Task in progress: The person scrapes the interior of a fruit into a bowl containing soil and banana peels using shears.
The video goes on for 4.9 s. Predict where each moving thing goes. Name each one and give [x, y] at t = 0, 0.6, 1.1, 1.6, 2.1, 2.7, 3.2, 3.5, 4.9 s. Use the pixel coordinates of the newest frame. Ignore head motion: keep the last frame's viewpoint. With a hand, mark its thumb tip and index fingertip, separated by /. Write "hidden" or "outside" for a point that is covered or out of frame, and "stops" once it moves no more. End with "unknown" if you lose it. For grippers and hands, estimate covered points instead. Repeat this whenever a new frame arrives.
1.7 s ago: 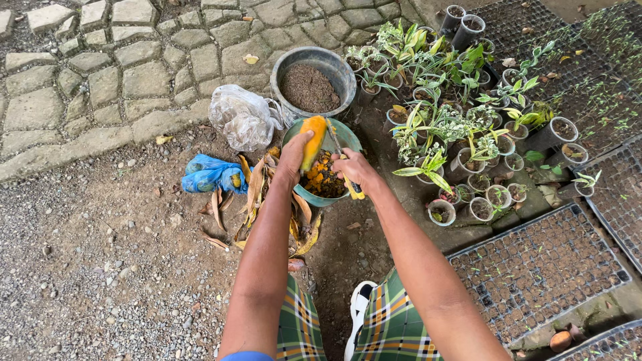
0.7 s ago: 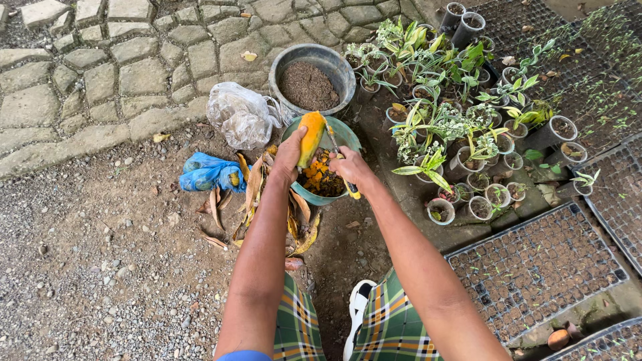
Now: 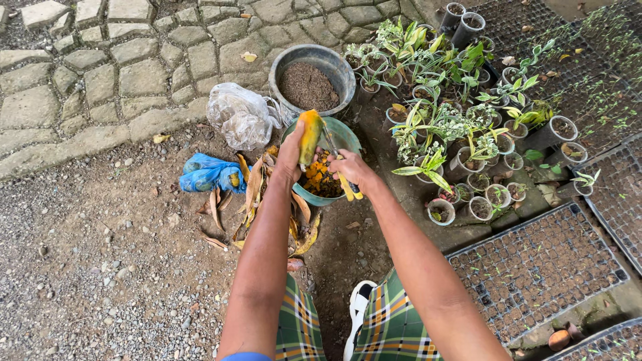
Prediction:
left hand: [299, 121]/[314, 129] [320, 130]/[318, 134] [309, 127]/[318, 132] [306, 127]/[320, 135] [306, 127]/[321, 135] [318, 136]/[312, 131] [316, 134]/[316, 131] [313, 131]/[314, 130] [305, 129]/[316, 131]

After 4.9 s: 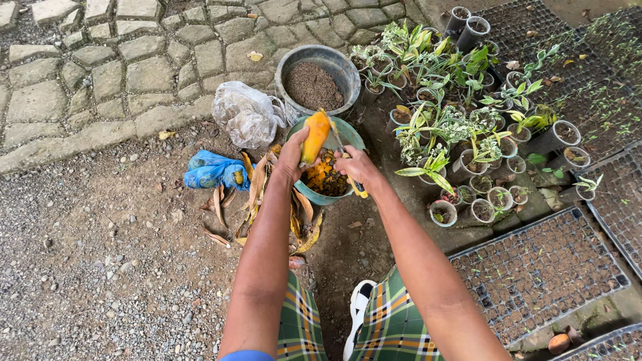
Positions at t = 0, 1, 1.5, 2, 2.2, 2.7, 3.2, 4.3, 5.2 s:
yellow-green papaya fruit: [315, 135] [320, 135] [326, 138] [324, 140] [326, 135] [329, 146] [318, 138] [324, 139] [320, 133]
left hand: [307, 128]/[319, 130] [323, 135]/[317, 130] [325, 137]/[330, 136] [334, 142]/[326, 138] [334, 140]/[328, 140] [336, 156]/[331, 147] [326, 140]/[313, 133] [317, 133]/[327, 140] [325, 137]/[323, 133]

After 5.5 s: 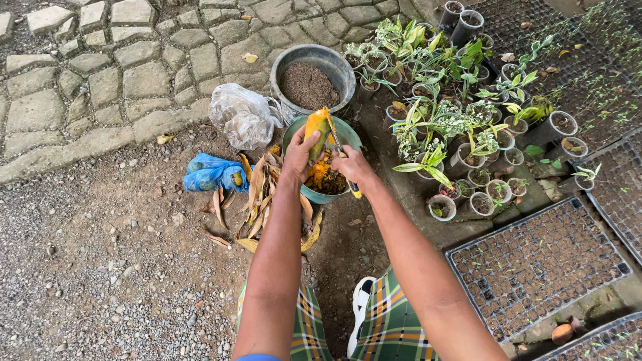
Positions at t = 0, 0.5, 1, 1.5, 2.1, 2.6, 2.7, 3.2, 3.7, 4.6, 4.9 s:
left hand: [318, 133]/[318, 126] [317, 129]/[323, 127] [314, 128]/[323, 128] [314, 128]/[327, 136] [307, 130]/[323, 139] [301, 128]/[320, 135] [303, 129]/[320, 138] [298, 127]/[316, 134] [303, 127]/[320, 138] [323, 141]/[310, 126] [324, 152]/[313, 128]

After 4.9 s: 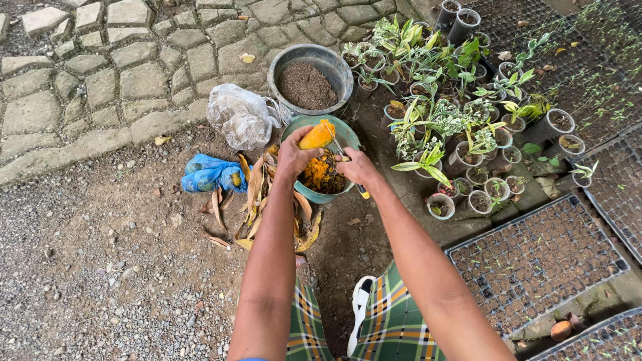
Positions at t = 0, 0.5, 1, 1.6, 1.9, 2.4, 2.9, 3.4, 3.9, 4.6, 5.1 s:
left hand: [322, 153]/[311, 129] [317, 148]/[303, 123] [321, 148]/[307, 124] [321, 154]/[317, 127] [320, 142]/[305, 124] [318, 138]/[307, 126] [312, 134]/[303, 128] [317, 134]/[317, 129] [301, 126]/[313, 130] [294, 126]/[314, 130] [313, 125]/[321, 132]

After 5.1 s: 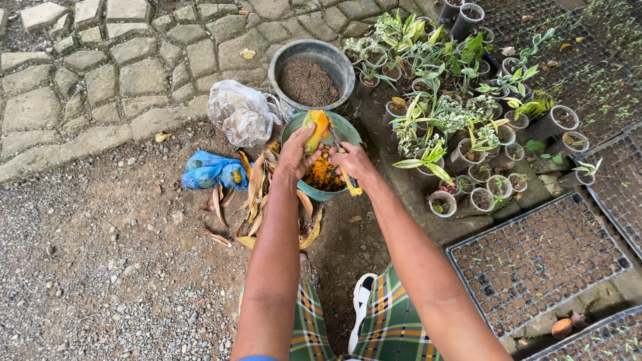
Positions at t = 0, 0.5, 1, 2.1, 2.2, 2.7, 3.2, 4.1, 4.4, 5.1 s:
left hand: [311, 121]/[319, 128] [303, 123]/[315, 129] [296, 120]/[313, 130] [317, 134]/[317, 133] [316, 134]/[318, 133] [317, 133]/[320, 131] [308, 128]/[319, 132] [319, 132]/[321, 133] stops

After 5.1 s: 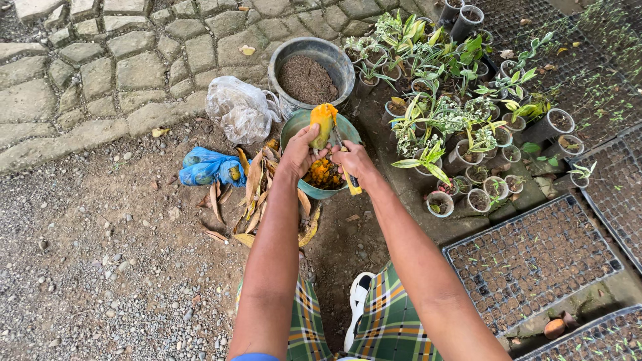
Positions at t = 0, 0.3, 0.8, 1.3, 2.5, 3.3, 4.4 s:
left hand: [317, 125]/[323, 126] [314, 124]/[326, 129] [299, 120]/[316, 125] [321, 125]/[322, 128] [305, 119]/[318, 128] [305, 120]/[316, 122] [312, 120]/[325, 131]

